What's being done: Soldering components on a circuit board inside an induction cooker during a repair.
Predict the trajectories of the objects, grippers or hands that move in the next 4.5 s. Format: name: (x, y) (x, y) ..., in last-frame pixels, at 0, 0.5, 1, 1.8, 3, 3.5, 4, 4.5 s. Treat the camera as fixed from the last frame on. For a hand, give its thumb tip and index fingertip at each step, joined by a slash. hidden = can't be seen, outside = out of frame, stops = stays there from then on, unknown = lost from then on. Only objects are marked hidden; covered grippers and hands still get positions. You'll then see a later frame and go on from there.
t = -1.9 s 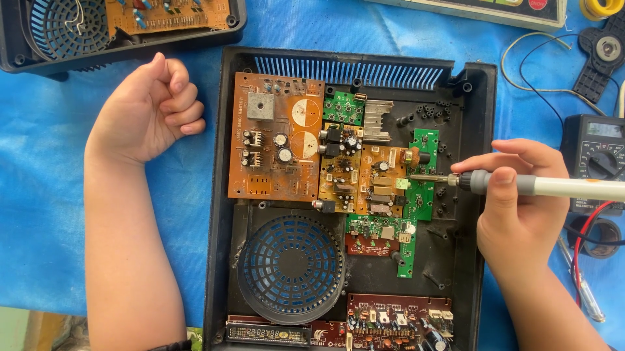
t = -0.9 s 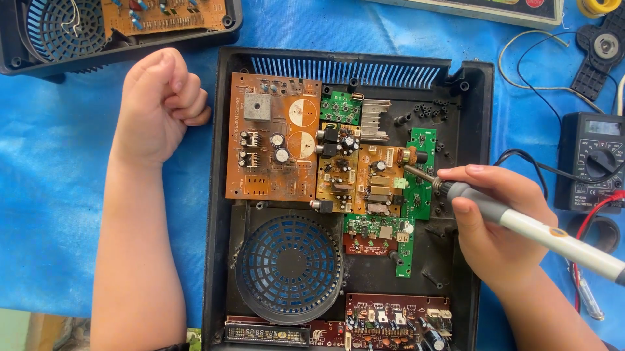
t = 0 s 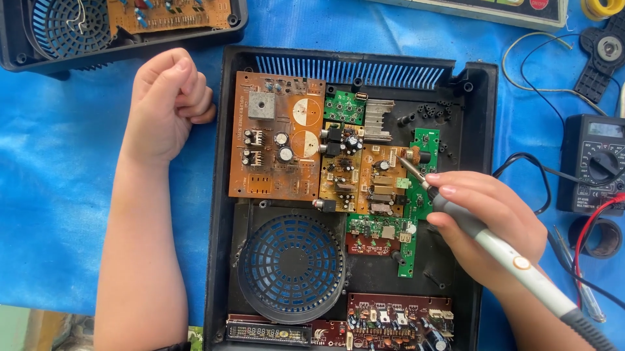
white and grey soldering iron: (491, 244) (479, 249) (480, 254) (505, 127) (543, 117) (560, 69) (548, 70) (562, 76)
left hand: (192, 67)/(179, 95) (194, 65)/(183, 96) (192, 66)/(183, 94) (185, 66)/(173, 93) (177, 60)/(172, 91) (173, 56)/(172, 91) (176, 54)/(174, 89) (178, 54)/(175, 89)
right hand: (428, 214)/(442, 193) (419, 220)/(431, 198) (421, 226)/(432, 202) (464, 108)/(457, 91) (524, 90)/(503, 77) (528, 48)/(508, 61) (515, 51)/(497, 58) (528, 55)/(506, 56)

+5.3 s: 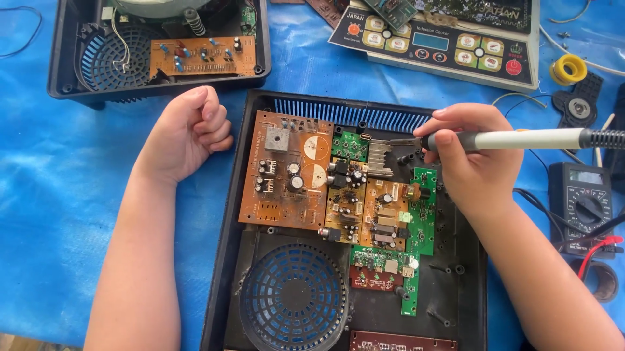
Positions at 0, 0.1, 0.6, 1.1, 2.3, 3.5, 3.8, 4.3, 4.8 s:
white and grey soldering iron: (486, 140) (486, 140) (485, 141) (484, 147) (477, 145) (452, 154) (445, 156) (440, 161) (447, 157)
right hand: (443, 130)/(442, 120) (443, 128)/(441, 121) (447, 128)/(444, 120) (445, 140)/(443, 127) (439, 138)/(436, 126) (414, 154)/(413, 131) (407, 158)/(406, 133) (400, 161)/(396, 138) (409, 155)/(408, 134)

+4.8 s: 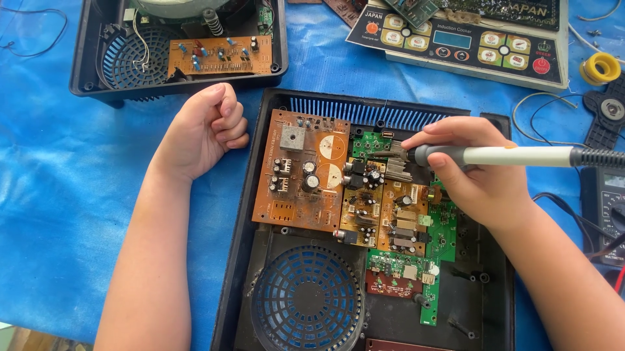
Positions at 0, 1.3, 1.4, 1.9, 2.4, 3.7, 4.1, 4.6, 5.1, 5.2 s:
white and grey soldering iron: (475, 156) (501, 153) (534, 153) (521, 145) (532, 150) (488, 154) (480, 159) (478, 160) (481, 161) (481, 164)
right hand: (433, 154)/(432, 132) (465, 143)/(462, 127) (502, 135)/(499, 118) (491, 127)/(491, 115) (501, 129)/(504, 113) (446, 156)/(452, 122) (437, 163)/(439, 132) stops

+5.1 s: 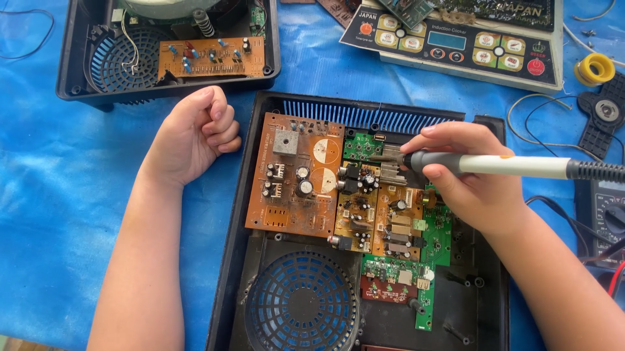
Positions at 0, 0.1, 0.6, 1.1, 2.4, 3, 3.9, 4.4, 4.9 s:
white and grey soldering iron: (472, 164) (472, 167) (473, 156) (469, 149) (503, 146) (483, 141) (477, 164) (472, 163) (493, 160)
right hand: (428, 168)/(427, 136) (429, 169)/(427, 137) (428, 160)/(429, 124) (426, 154)/(423, 122) (462, 141)/(465, 115) (441, 138)/(445, 113) (425, 161)/(425, 134) (421, 158)/(422, 133) (449, 159)/(447, 131)

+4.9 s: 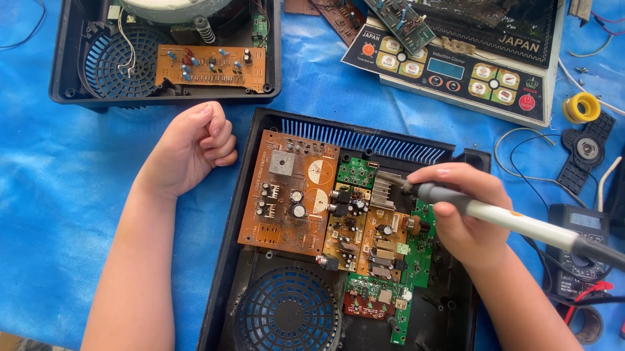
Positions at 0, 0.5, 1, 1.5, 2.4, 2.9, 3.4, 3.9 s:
white and grey soldering iron: (478, 210) (445, 180) (398, 185) (397, 187) (397, 188) (461, 185) (541, 171) (531, 181)
right hand: (439, 204)/(440, 174) (418, 153)/(407, 154) (377, 167)/(381, 164) (373, 170)/(377, 169) (371, 173)/(374, 168) (421, 166)/(419, 162) (553, 142)/(474, 167) (513, 145)/(470, 178)

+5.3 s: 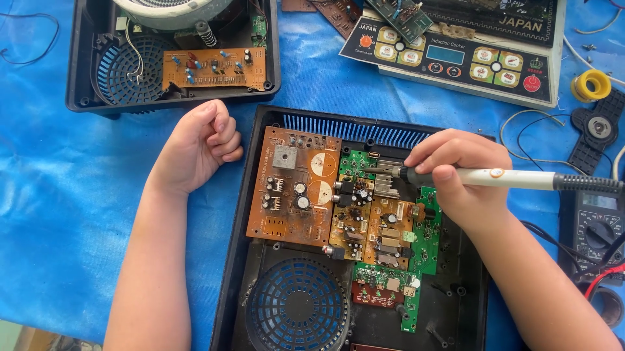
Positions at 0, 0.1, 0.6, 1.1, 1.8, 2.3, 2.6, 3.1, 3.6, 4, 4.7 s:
white and grey soldering iron: (467, 176) (462, 177) (454, 178) (455, 180) (461, 177) (461, 178) (461, 180) (448, 181) (447, 181) (447, 179) (474, 168)
right hand: (438, 165)/(421, 174) (430, 168)/(418, 174) (410, 179)/(408, 177) (411, 182)/(408, 178) (422, 175)/(414, 170) (423, 176)/(413, 172) (419, 185)/(413, 174) (397, 189)/(401, 175) (396, 190)/(399, 176) (397, 186)/(400, 173) (446, 150)/(422, 173)

